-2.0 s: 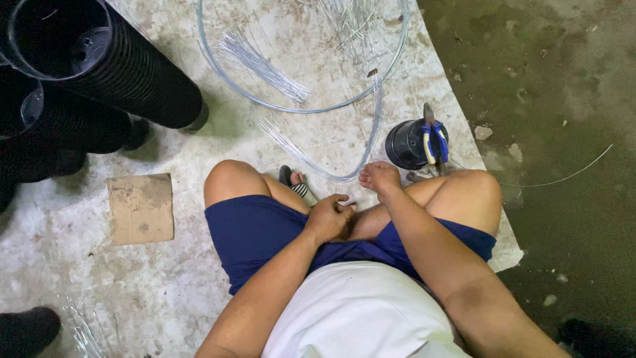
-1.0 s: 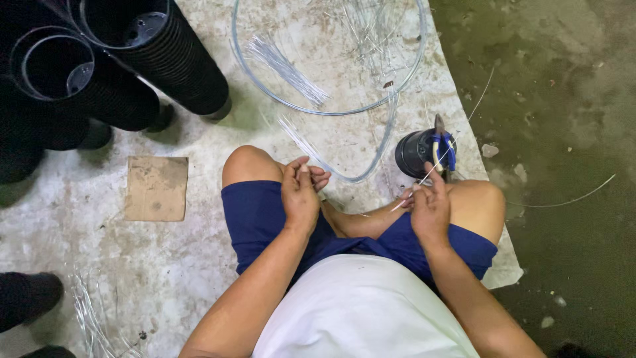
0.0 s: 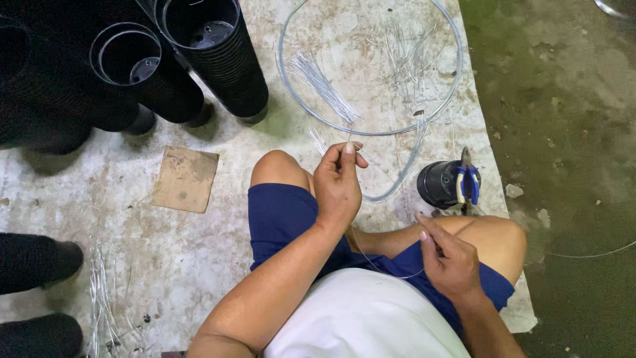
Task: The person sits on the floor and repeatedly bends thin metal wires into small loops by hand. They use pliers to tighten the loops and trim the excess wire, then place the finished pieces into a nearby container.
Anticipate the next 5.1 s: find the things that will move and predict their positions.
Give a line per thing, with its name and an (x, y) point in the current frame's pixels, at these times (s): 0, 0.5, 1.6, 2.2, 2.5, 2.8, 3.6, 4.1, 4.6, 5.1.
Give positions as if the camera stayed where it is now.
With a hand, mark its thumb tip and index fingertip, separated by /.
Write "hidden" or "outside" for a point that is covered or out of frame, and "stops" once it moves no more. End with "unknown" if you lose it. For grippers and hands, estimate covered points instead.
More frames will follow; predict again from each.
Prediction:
long thin silver wire: (390, 275) (386, 276) (426, 219) (383, 222) (379, 182) (382, 189) (412, 209) (407, 212) (412, 219) (381, 198)
left hand: (350, 146)/(362, 146) (367, 142)/(375, 133) (432, 181)/(437, 175) (362, 123)/(372, 124) (358, 124)/(368, 126) (358, 124)/(367, 128) (292, 143)/(295, 154) (289, 146)/(298, 158) (305, 164)/(308, 172) (342, 162)/(331, 144)
right hand: (422, 235)/(422, 215) (408, 236)/(403, 219) (443, 171)/(454, 163) (380, 205)/(384, 180) (382, 193)/(384, 182) (385, 196)/(384, 191) (482, 242)/(497, 240) (479, 249)/(497, 245) (482, 257)/(494, 255) (437, 214)/(436, 214)

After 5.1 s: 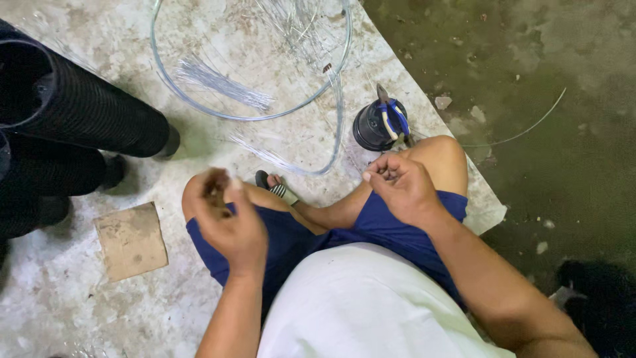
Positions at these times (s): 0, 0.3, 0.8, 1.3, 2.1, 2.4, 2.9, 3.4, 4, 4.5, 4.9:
long thin silver wire: (308, 187) (287, 189) (291, 205) (289, 203) (307, 211) (314, 208) (303, 196) (309, 201) (313, 208) (317, 205) (323, 216)
left hand: (236, 180)/(214, 169) (326, 207)/(320, 191) (327, 202)/(331, 199) (322, 201)/(324, 199) (323, 213)/(319, 215) (331, 212)/(327, 226) (326, 231)/(319, 231) (323, 223)/(322, 237) (316, 229)/(314, 226) (324, 225)/(316, 230) (331, 231)/(325, 247)
right hand: (366, 177)/(366, 177) (341, 197)/(343, 197) (339, 205)/(338, 205) (341, 201)/(335, 201) (336, 212)/(334, 211) (342, 223)/(338, 214) (352, 223)/(348, 230) (335, 227)/(336, 221) (345, 220)/(336, 218) (341, 224)/(338, 220) (342, 238)/(340, 229)

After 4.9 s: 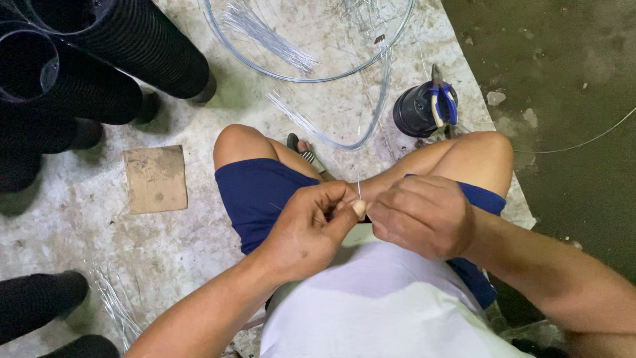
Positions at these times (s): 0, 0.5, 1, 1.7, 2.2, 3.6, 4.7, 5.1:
long thin silver wire: (358, 191) (373, 195) (356, 213) (492, 80) (412, 136) (379, 155) (388, 161) (399, 149)
short thin silver wire: hidden hidden hidden hidden hidden hidden (307, 85) (300, 50)
left hand: (362, 208)/(353, 222) (367, 218)/(379, 192) (332, 222)/(337, 210) (267, 140)/(267, 137) (294, 100)/(293, 93) (283, 93)/(276, 96) (310, 94)/(313, 86) (309, 51)/(312, 42)
right hand: (374, 217)/(375, 207) (396, 216)/(403, 209) (437, 200)/(444, 214) (525, 135)/(516, 153) (445, 165)/(439, 175) (415, 184)/(413, 190) (419, 189)/(417, 196) (428, 169)/(422, 172)

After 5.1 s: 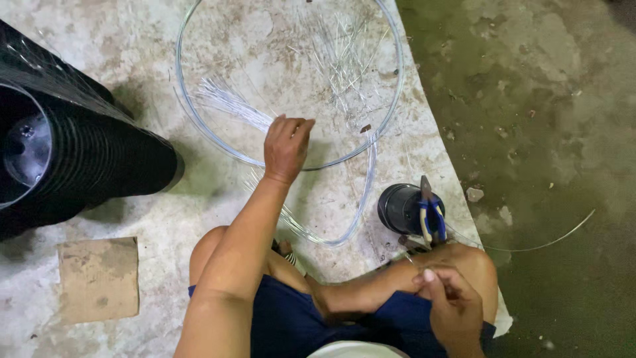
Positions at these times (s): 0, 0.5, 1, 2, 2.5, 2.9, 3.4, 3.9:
long thin silver wire: (397, 244) (405, 236) (429, 297) (405, 260) (403, 294) (402, 295) (326, 286) (405, 263)
short thin silver wire: (298, 127) (424, 270) (443, 294) (458, 269) (433, 291) (429, 293) (431, 265) (471, 255)
left hand: (307, 129)/(313, 121) (399, 293)/(421, 279) (433, 317)/(434, 291) (369, 302)/(393, 289) (411, 327)/(421, 313) (411, 328)/(416, 318) (410, 319)/(423, 306) (373, 298)/(385, 287)
right hand: (429, 274)/(422, 274) (449, 245)/(441, 241) (453, 305)/(455, 300) (480, 274)/(479, 274) (438, 276)/(434, 278) (434, 279)/(430, 278) (450, 267)/(448, 267) (490, 260)/(484, 264)

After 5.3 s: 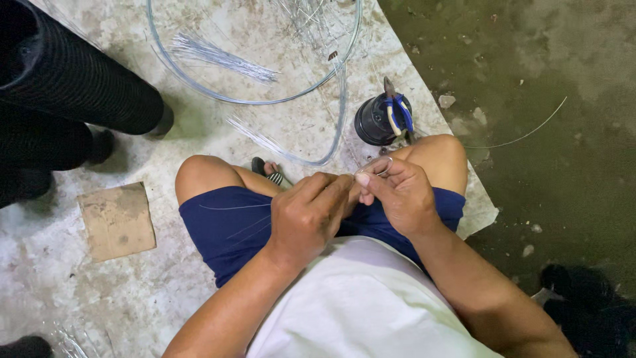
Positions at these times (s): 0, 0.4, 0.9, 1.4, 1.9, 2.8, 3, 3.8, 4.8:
long thin silver wire: (308, 197) (310, 199) (311, 203) (311, 203) (316, 203) (323, 190) (323, 193) (330, 199) (331, 201)
short thin silver wire: (376, 171) (373, 171) (376, 176) (374, 175) (371, 176) (356, 178) (356, 180) (380, 186) (382, 192)
left hand: (350, 195)/(352, 177) (344, 190)/(346, 180) (352, 193)/(352, 184) (350, 192)/(352, 185) (346, 193)/(348, 184) (346, 180)/(347, 175) (349, 180)/(348, 173) (352, 202)/(356, 192) (358, 204)/(359, 200)
right hand: (365, 180)/(363, 179) (379, 174)/(374, 173) (384, 179)/(379, 177) (375, 185)/(374, 180) (378, 189)/(368, 180) (363, 185)/(364, 177) (364, 191)/(362, 181) (370, 198)/(367, 196) (368, 187)/(366, 192)

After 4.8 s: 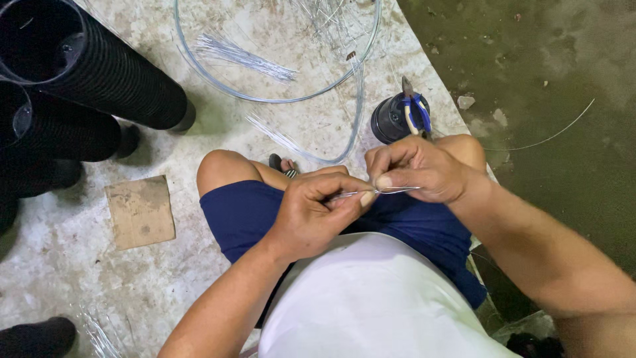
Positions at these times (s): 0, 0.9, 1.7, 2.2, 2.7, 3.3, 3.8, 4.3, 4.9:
long thin silver wire: (343, 196) (342, 197) (348, 192) (348, 193) (344, 191) (351, 199) (351, 200) (352, 200) (351, 208)
short thin silver wire: (394, 189) (373, 183) (389, 181) (384, 178) (376, 183) (379, 193) (383, 195) (378, 194) (377, 200)
left hand: (369, 199)/(371, 196) (363, 189)/(364, 180) (367, 191)/(370, 184) (368, 193)/(369, 180) (359, 191)/(361, 184) (368, 202)/(367, 197) (364, 204)/(368, 192) (370, 203)/(366, 194) (367, 210)/(368, 202)
right hand: (380, 183)/(378, 189) (381, 185)/(381, 180) (385, 194)/(376, 197) (385, 192)/(377, 197) (379, 197)/(388, 176) (387, 195)/(387, 194) (396, 190)/(390, 183) (380, 198)/(384, 186) (390, 210)/(382, 204)

